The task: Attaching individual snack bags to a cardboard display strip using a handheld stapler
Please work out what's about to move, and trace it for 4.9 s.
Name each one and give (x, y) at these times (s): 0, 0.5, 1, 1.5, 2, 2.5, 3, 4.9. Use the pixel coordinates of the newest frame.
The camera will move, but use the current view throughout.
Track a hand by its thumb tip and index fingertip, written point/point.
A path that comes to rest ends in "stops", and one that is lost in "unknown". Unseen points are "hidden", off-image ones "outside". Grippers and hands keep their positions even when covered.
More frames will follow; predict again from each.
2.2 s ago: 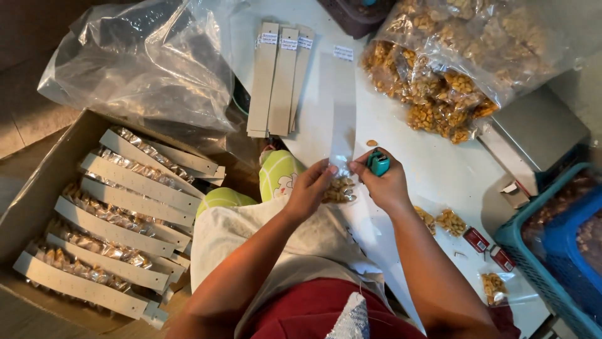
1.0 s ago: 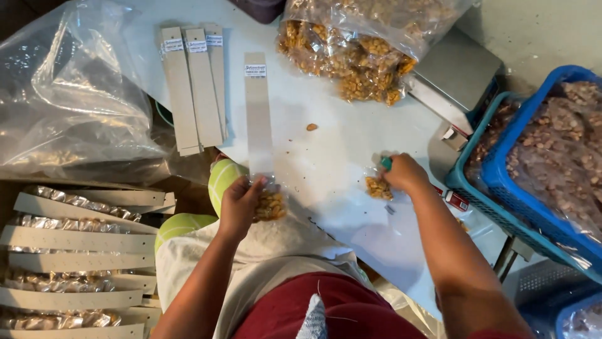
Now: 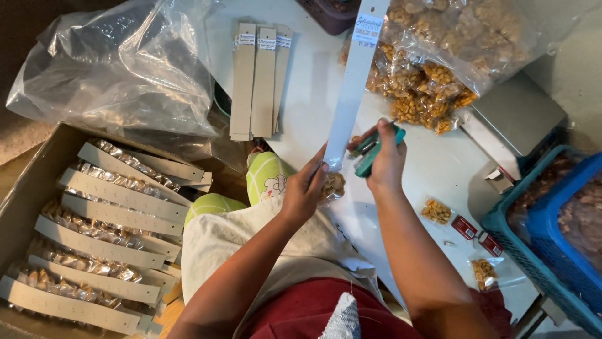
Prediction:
teal handheld stapler: (378, 149) (374, 162) (445, 192) (374, 185) (346, 157) (339, 150) (459, 103) hidden
cardboard display strip: (354, 85) (369, 110) (279, 125) (288, 116) (319, 104) (335, 147) (285, 154) (285, 176)
small snack bag: (331, 186) (336, 200) (288, 207) (295, 197) hidden hidden hidden hidden
small snack bag: (435, 211) (435, 211) (432, 181) (337, 201) (316, 186) (306, 196) (298, 204) (298, 212)
left hand: (327, 167)/(330, 145) (329, 187)/(331, 170) (279, 176)/(275, 178) (293, 174)/(286, 170) (309, 172)/(309, 160) (322, 180)/(323, 149) (287, 188)/(290, 196) (290, 197)/(283, 196)
right hand: (376, 125)/(368, 135) (372, 147)/(369, 151) (434, 196)/(449, 191) (355, 197)/(357, 186) (320, 166)/(332, 163) (368, 114)/(344, 133) (460, 91)/(461, 86) unknown

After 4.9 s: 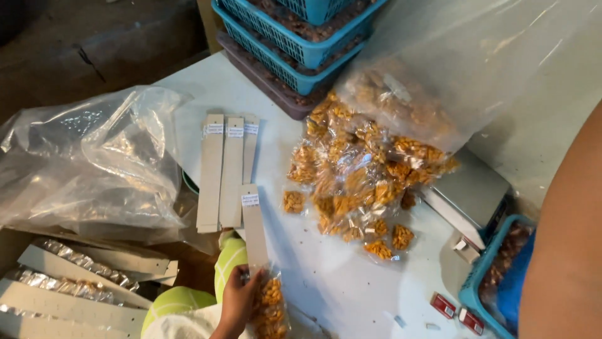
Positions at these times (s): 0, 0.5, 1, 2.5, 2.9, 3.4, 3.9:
teal handheld stapler: hidden hidden hidden (348, 215) (348, 201) (306, 238) (295, 219)
cardboard display strip: (257, 250) (257, 253) (256, 250) (263, 240) (265, 225) (260, 223) (262, 211)
large clear plastic bag: hidden (443, 61) (103, 16) outside stops
small snack bag: hidden outside hidden (272, 327) (273, 323) (268, 316) (263, 316)
small snack bag: (270, 292) (270, 287) (269, 285) (272, 275) (274, 275) hidden hidden
small snack bag: hidden hidden hidden hidden (324, 197) (279, 272) (273, 264)
left hand: (262, 273)/(254, 271) (263, 268)/(252, 264) (258, 267)/(252, 262) (267, 255)/(259, 254) (266, 255)/(264, 254) (264, 246)/(260, 241) (258, 250)/(259, 236)

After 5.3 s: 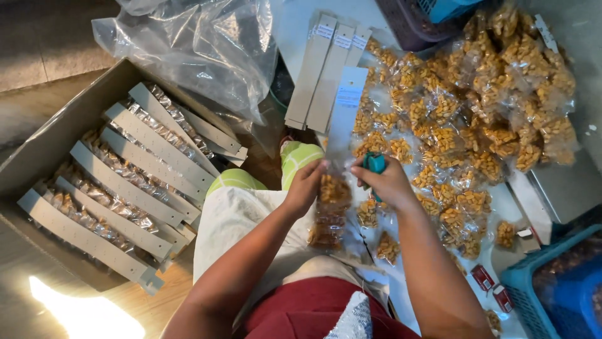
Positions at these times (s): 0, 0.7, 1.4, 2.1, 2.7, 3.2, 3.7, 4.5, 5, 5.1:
teal handheld stapler: (374, 167) (379, 153) (396, 166) (378, 152) (368, 146) (432, 141) (425, 152) (372, 140) (362, 140) (355, 142)
cardboard display strip: (339, 151) (347, 150) (325, 155) (344, 154) (357, 150) (330, 154) (326, 153) (340, 155) stops
small snack bag: hidden hidden (386, 198) (344, 179) (347, 181) (335, 176) (332, 173) hidden hidden hidden
small snack bag: hidden hidden hidden hidden hidden hidden (402, 154) (344, 172) (344, 176) (341, 178)
left hand: (325, 164)/(332, 166) (334, 172)/(336, 152) (320, 160)/(322, 159) (340, 160)/(340, 159) (341, 169)/(350, 141) (331, 153)/(325, 159) (328, 151)/(327, 148) (337, 156)/(338, 157) (331, 163)/(336, 136) (335, 165)/(340, 141)
right hand: (356, 172)/(356, 167) (394, 121)/(382, 129) (381, 177)/(394, 177) (350, 157)/(360, 153) (397, 116)/(381, 118) (414, 147)/(414, 153) (418, 160)/(426, 154) (346, 148)/(358, 141) (380, 96)/(366, 105) (383, 98)/(368, 106)

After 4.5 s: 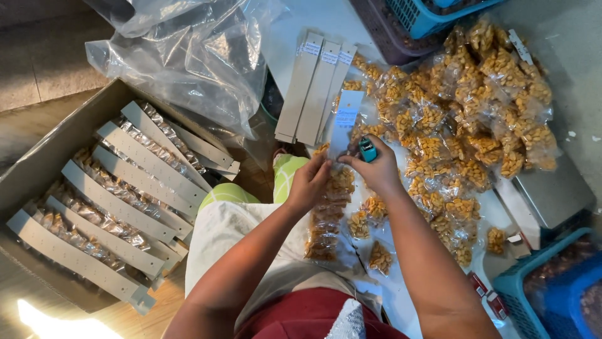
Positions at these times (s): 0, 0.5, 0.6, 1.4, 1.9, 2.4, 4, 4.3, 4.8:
teal handheld stapler: (367, 150) (357, 149) (350, 151) (377, 162) (368, 147) (359, 139) (375, 127) (368, 144) (397, 164)
cardboard display strip: (336, 165) (336, 161) (336, 161) (318, 165) (331, 168) (336, 166) (337, 163) (330, 171) (173, 177)
small snack bag: (340, 181) (341, 185) (338, 187) (323, 176) hidden hidden hidden hidden hidden
small snack bag: hidden hidden hidden (364, 165) (334, 176) (341, 177) hidden hidden hidden
left hand: (333, 166)/(334, 166) (328, 173)/(332, 146) (331, 174)/(335, 151) (313, 152)/(314, 160) (326, 154)/(329, 152) (334, 161)/(342, 137) (335, 146)/(338, 130) (346, 175)/(348, 157) (185, 166)/(163, 159)
right hand: (342, 158)/(353, 151) (372, 108)/(360, 117) (376, 110)/(362, 117) (366, 171)/(375, 164) (348, 155)/(352, 151) (393, 110)/(377, 113) (396, 89)/(380, 107) (396, 120)/(377, 129) unknown

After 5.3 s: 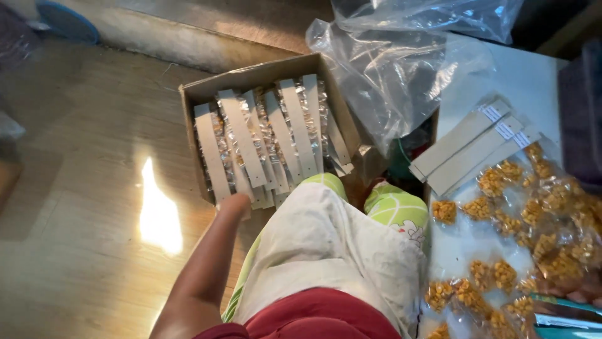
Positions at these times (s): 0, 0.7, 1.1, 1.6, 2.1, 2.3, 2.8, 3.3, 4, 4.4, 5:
teal handheld stapler: (564, 316) (474, 278) (454, 224) (485, 252) (496, 238) (499, 239) (494, 224) (459, 209) (477, 248) (480, 229) (496, 217)
cardboard display strip: (459, 139) (457, 134) (463, 134) (466, 149) (513, 159) (528, 153) outside (571, 208) (499, 139) (531, 148) (594, 169)
small snack bag: (444, 212) (444, 212) (440, 219) (462, 243) (453, 240) (454, 241) (480, 237) (429, 222) (424, 222) hidden hidden
small snack bag: hidden hidden hidden hidden hidden hidden hidden hidden (430, 260) (429, 228) (443, 226)
left hand: (244, 212)/(242, 211) (411, 165)/(397, 161) (408, 162)/(396, 161) (413, 198)/(410, 197) (457, 225)/(451, 217) (456, 220)/(454, 215) (465, 219)/(479, 206) (425, 210)/(426, 205) (437, 218)/(425, 209) (435, 210)/(442, 204) (437, 214)/(465, 195)
right hand: outside (480, 258)/(480, 261) (442, 230)/(448, 237) (458, 248)/(461, 241) (454, 225)/(470, 232) (455, 229)/(474, 231) (568, 208)/(530, 205) (464, 186)/(463, 192) (449, 252)/(453, 247) (448, 216)/(458, 222) (567, 208)/(521, 201)

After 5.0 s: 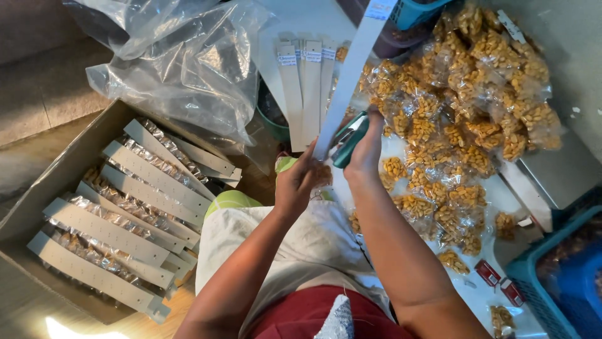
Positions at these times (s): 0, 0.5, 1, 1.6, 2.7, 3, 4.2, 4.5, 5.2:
teal handheld stapler: (349, 140) (346, 155) (392, 182) (366, 163) (397, 161) (393, 158) (357, 157) (393, 164) (369, 176)
cardboard display strip: (350, 75) (403, 90) (318, 127) (338, 103) (323, 150) (322, 136) (378, 131) (357, 132) (346, 135)
small snack bag: (321, 175) (321, 189) (321, 201) hidden hidden hidden hidden hidden hidden
small snack bag: hidden hidden (379, 200) (330, 189) (322, 213) (318, 203) hidden hidden hidden
small snack bag: hidden hidden hidden hidden hidden (369, 174) (337, 188) hidden hidden
small snack bag: hidden hidden hidden hidden hidden hidden hidden (350, 208) (336, 197)
left hand: (312, 169)/(317, 141) (326, 173)/(331, 148) (323, 174)/(320, 179) (326, 171)/(327, 167) (321, 186)/(319, 187) (318, 176)/(314, 177) (337, 178)/(341, 149) (336, 184)/(339, 178) (318, 170)/(329, 182)
right hand: (380, 102)/(356, 116) (382, 122)/(360, 137) (387, 187)/(394, 180) (344, 170)/(348, 169) (391, 170)/(399, 167) (385, 168)/(387, 165) (390, 126)/(366, 141) (369, 173)/(377, 176) (346, 183)/(354, 182)

